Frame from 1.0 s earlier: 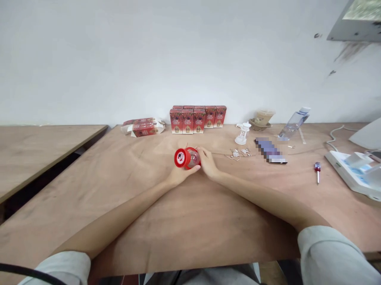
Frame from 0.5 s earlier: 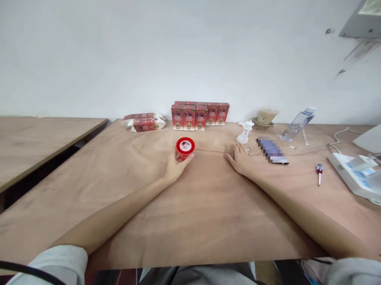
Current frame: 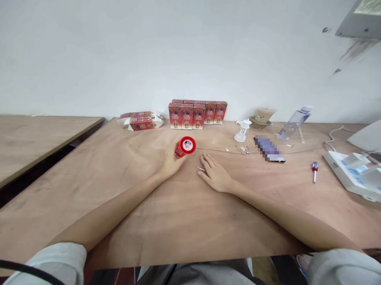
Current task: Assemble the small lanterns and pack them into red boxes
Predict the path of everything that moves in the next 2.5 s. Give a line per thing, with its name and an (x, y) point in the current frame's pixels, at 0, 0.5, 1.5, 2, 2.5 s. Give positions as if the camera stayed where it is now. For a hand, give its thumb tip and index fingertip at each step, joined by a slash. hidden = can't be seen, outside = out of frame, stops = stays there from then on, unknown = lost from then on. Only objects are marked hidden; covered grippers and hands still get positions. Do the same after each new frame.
small red lantern: (185, 147) (184, 148) (187, 153) (187, 153) (189, 156)
white battery cover: (234, 150) (234, 150) (206, 165) hidden hidden
left hand: (188, 152)/(184, 140) (185, 153)/(185, 141) (186, 158)/(189, 148) (188, 159)/(190, 149) (189, 161)/(192, 151)
right hand: (199, 171)/(200, 158) (224, 150)/(221, 144) (206, 167)/(203, 162) (204, 171)/(200, 171) (201, 175)/(201, 175)

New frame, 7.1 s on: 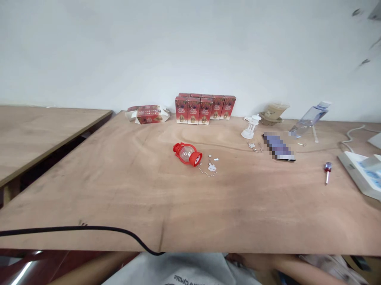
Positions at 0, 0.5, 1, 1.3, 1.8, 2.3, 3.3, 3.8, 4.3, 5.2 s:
silver button battery: (201, 165) (201, 165) (201, 165) (201, 160) (202, 151) (199, 151) hidden hidden hidden hidden
silver button battery: (210, 156) (210, 156) (210, 156) (210, 156) (210, 156) (210, 156) (210, 156) (201, 148) (194, 158) hidden

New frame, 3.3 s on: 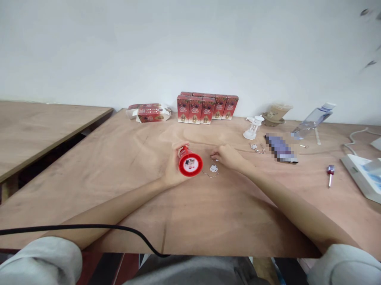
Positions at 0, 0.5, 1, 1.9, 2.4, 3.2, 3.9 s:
silver button battery: (211, 156) (204, 148) (197, 159) hidden hidden hidden hidden
silver button battery: hidden hidden hidden (213, 165) (206, 149) (200, 159) hidden
right hand: (214, 157)/(210, 159) (209, 146)/(208, 149) (200, 158)/(200, 160) (218, 166)/(217, 169) (206, 149)/(207, 150) (197, 161)/(199, 153) (221, 172)/(218, 169)

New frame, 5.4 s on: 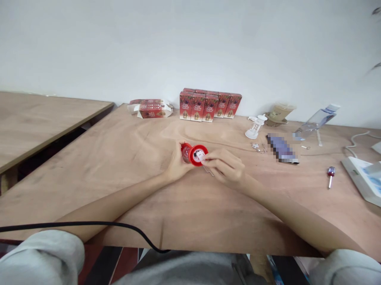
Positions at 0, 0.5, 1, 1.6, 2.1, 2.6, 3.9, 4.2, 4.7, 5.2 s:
left hand: (202, 163)/(188, 146) (202, 164)/(188, 148) (203, 167)/(188, 147) (203, 165)/(188, 147) (204, 166)/(191, 147) (203, 166)/(192, 147) (205, 167)/(197, 152) (204, 168)/(198, 152) (202, 166)/(193, 144) (202, 166)/(194, 147)
right hand: (207, 163)/(203, 168) (208, 164)/(199, 165) (203, 165)/(204, 167) (205, 164)/(200, 164) (205, 165)/(199, 164) (204, 160)/(205, 162) (205, 159)/(202, 161) (206, 159)/(203, 162) (220, 157)/(220, 158) (220, 155)/(221, 159)

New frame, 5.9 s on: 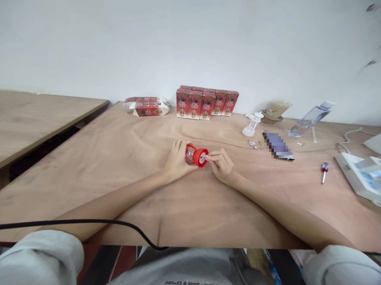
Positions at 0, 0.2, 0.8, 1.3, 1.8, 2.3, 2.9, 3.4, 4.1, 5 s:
small red lantern: (195, 156) (195, 156) (195, 156) (196, 157) (196, 158) (195, 157) (201, 150) (189, 140) (197, 142) (196, 148)
thin wire lantern handle: (207, 169) (207, 169) (207, 169) (207, 169) (207, 169) hidden hidden hidden (217, 149) (217, 149)
left hand: (199, 164)/(193, 148) (200, 164)/(193, 148) (200, 164)/(193, 147) (200, 164)/(194, 148) (200, 166)/(195, 148) (203, 166)/(199, 144) (195, 169)/(197, 138) (192, 157)/(187, 133) (189, 145)/(188, 141) (184, 141)/(184, 147)
right hand: (210, 160)/(205, 159) (208, 160)/(204, 160) (208, 160)/(204, 160) (211, 158)/(206, 158) (209, 159)/(209, 159) (203, 172)/(203, 155) (205, 166)/(207, 162) (203, 166)/(202, 158) (224, 146)/(220, 149) (219, 145)/(220, 151)

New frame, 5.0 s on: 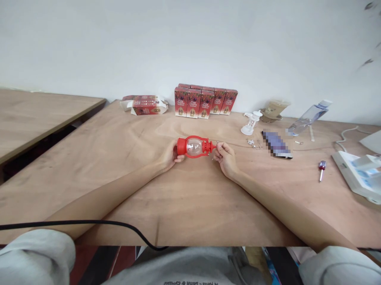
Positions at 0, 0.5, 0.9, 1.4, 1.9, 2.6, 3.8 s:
small red lantern: (195, 147) (195, 152) (194, 152) (192, 155) (192, 154) (192, 154) (192, 144)
thin wire lantern handle: (215, 148) (213, 154) (213, 154) (210, 157) (210, 156) (210, 156) (214, 143)
left hand: (182, 140)/(182, 146) (182, 143)/(186, 147) (184, 142)/(185, 147) (190, 140)/(183, 153) (188, 143)/(185, 151) stops
right hand: (217, 144)/(219, 150) (215, 148)/(212, 146) (213, 149)/(210, 147) (208, 153)/(207, 149) (211, 150)/(210, 148) (210, 151)/(209, 149) (217, 141)/(222, 141)

